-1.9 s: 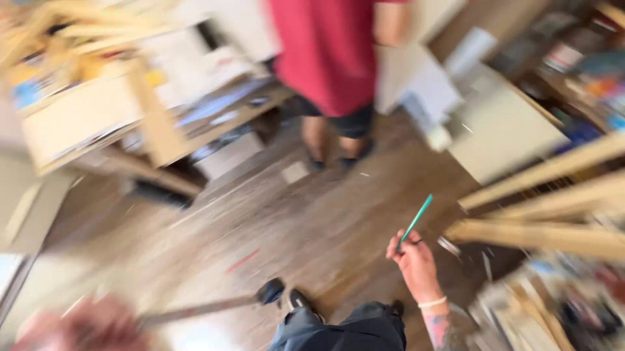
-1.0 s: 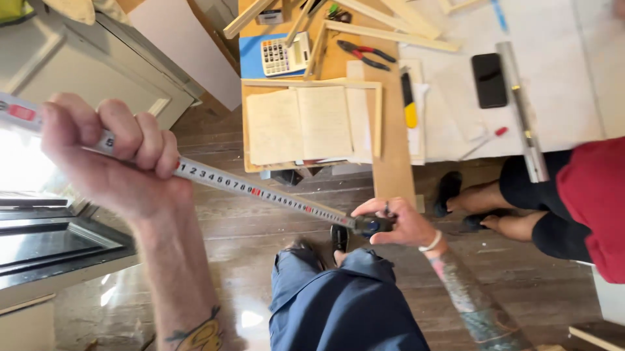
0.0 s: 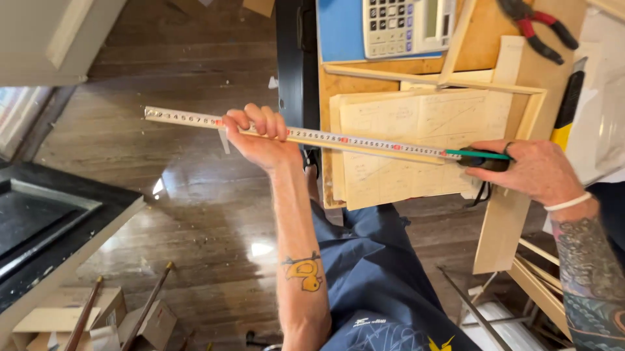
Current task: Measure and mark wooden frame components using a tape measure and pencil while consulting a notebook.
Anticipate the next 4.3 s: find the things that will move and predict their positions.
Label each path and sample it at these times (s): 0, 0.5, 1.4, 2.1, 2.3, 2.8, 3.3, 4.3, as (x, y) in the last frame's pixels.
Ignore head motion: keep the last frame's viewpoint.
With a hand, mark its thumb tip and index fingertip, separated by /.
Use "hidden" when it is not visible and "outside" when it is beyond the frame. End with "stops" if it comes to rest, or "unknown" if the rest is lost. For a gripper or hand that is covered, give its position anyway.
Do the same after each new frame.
green pencil: (478, 154) (406, 150) (407, 135) (408, 132) stops
long L-shaped wooden frame piece: (337, 147) (323, 146) stops
right hand: (472, 175)/(475, 145) (386, 162)/(388, 140) (380, 155)/(381, 136) (381, 156)/(384, 137) (381, 157)/(383, 137) (381, 156)/(382, 136) (382, 157)/(384, 137) (384, 151)/(385, 130)

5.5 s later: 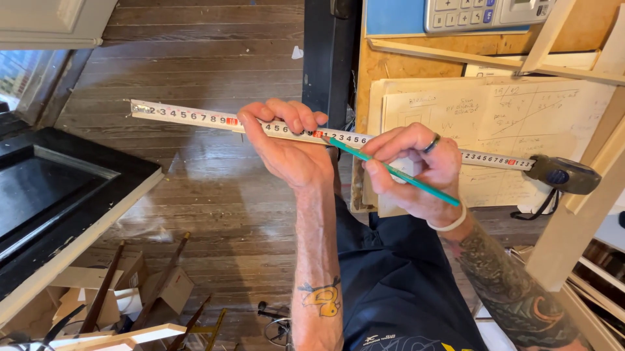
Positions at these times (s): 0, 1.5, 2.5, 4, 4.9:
tape measure with extended white blade: (356, 139) (385, 145) stops
green pencil: (393, 171) (541, 189) (528, 187) (515, 187) (549, 197)
long L-shaped wooden frame piece: (314, 139) (354, 149) stops
right hand: (363, 165)/(374, 159) (487, 161)/(486, 155) (472, 165)/(475, 163) (462, 165)/(469, 164) (497, 160)/(486, 150)

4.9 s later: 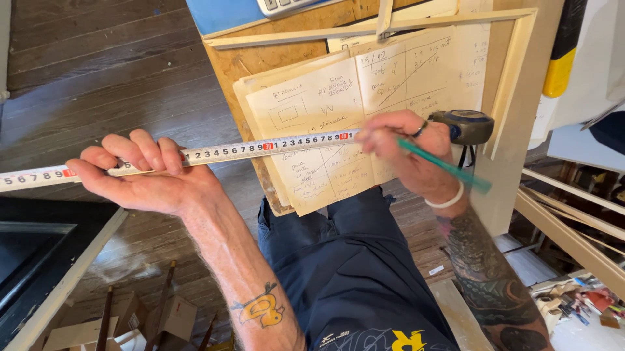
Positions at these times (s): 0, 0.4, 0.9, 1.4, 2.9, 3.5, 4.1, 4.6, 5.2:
tape measure with extended white blade: (268, 146) (266, 143) (263, 139) (269, 126) stops
green pencil: (435, 161) (409, 145) (408, 163) (425, 168) (400, 169) (399, 169) (400, 168) stops
left hand: (70, 167)/(120, 168) (76, 158)/(115, 160) (77, 154)/(91, 134) (122, 147)/(95, 141) (121, 147)/(97, 138) (123, 146)/(96, 136) stops
right hand: (377, 136)/(368, 126) (371, 125)/(369, 127) (367, 142)/(367, 139) (370, 155)/(362, 147) (353, 153)/(355, 155) (354, 153)/(356, 154) (355, 151)/(355, 152) (353, 150)/(354, 150) (355, 146)/(358, 145)

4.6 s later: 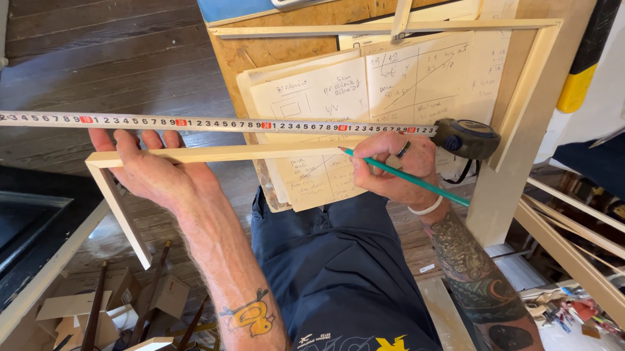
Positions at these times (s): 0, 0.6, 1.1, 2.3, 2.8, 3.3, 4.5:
green pencil: (404, 176) (408, 175) (435, 246) outside outside outside outside
long L-shaped wooden frame piece: (234, 152) (236, 152) (209, 174) (400, 104) (411, 115) (595, 235) (403, 138)
left hand: (123, 136)/(96, 123) (125, 135)/(99, 120) (45, 169)/(26, 155) (323, 169)/(288, 106) (339, 186)/(299, 118) outside (313, 213)/(283, 152)
right hand: (358, 155)/(359, 157) (361, 152)/(364, 151) (388, 206)/(393, 215) outside outside outside outside

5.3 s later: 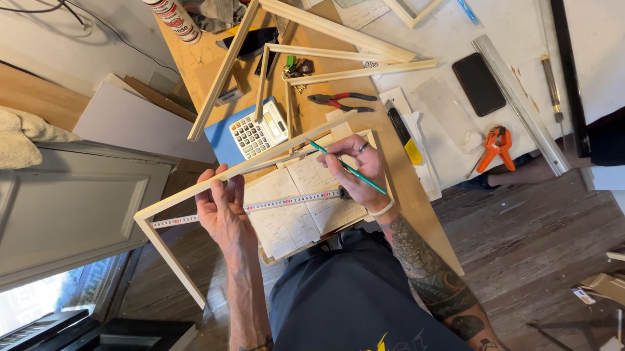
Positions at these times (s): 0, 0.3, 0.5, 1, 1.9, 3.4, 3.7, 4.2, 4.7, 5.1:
green pencil: (346, 167) (353, 162) (341, 172) (345, 164) (344, 164) (324, 187) (326, 198) (366, 133) (305, 217) (350, 193)
long L-shaped wooden frame piece: (242, 167) (239, 168) (241, 167) (240, 168) (242, 167) (239, 207) (229, 227) (235, 223) (222, 234) (219, 232)
left hand: (216, 184)/(211, 174) (214, 184)/(209, 174) (215, 184)/(210, 175) (214, 184)/(209, 174) (215, 185)/(210, 175) (262, 224)/(256, 221) (281, 213)/(280, 203) (267, 217)/(269, 206) (256, 210)/(254, 206) (249, 212)/(247, 205)
right hand: (325, 157)/(327, 150) (326, 155)/(329, 149) (319, 165)/(321, 158) (323, 155)/(324, 151) (324, 154)/(325, 150) (306, 190)/(303, 188) (312, 198)/(311, 198) (351, 143)/(355, 125) (288, 213)/(296, 207) (321, 166)/(319, 168)

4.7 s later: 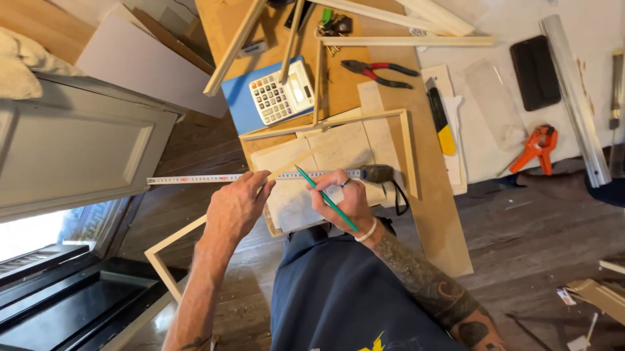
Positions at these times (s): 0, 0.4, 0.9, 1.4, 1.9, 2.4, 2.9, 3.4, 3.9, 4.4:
green pencil: (326, 199) (381, 181) (369, 108) (441, 132) (453, 214) (399, 231) (394, 231) stops
long L-shaped wooden frame piece: (234, 203) (232, 201) (230, 188) (149, 155) (239, 53) (303, 64) (310, 76) (329, 67) (331, 73) (315, 61)
shorter L-shaped wooden frame piece: (342, 121) (342, 121) (329, 123) (348, 104) (398, 113) (347, 144) (341, 148) (354, 148) (355, 152) (346, 150)
left hand: (273, 183)/(270, 177) (267, 184)/(264, 176) (239, 188)/(241, 189) (157, 166)/(166, 171) (246, 82)/(259, 50) (313, 90)/(317, 68) (324, 109)/(333, 95) (344, 121)/(319, 102) (344, 125)/(323, 102) (333, 122)/(351, 108)
right hand: (308, 192)/(318, 187) (354, 148)/(349, 148) (360, 123)/(358, 116) (411, 138)/(406, 116) (409, 216)/(423, 194) (361, 229)/(369, 224) (358, 230)/(365, 224) (365, 224)/(368, 223) (365, 224)/(372, 226) (360, 223)/(366, 225)

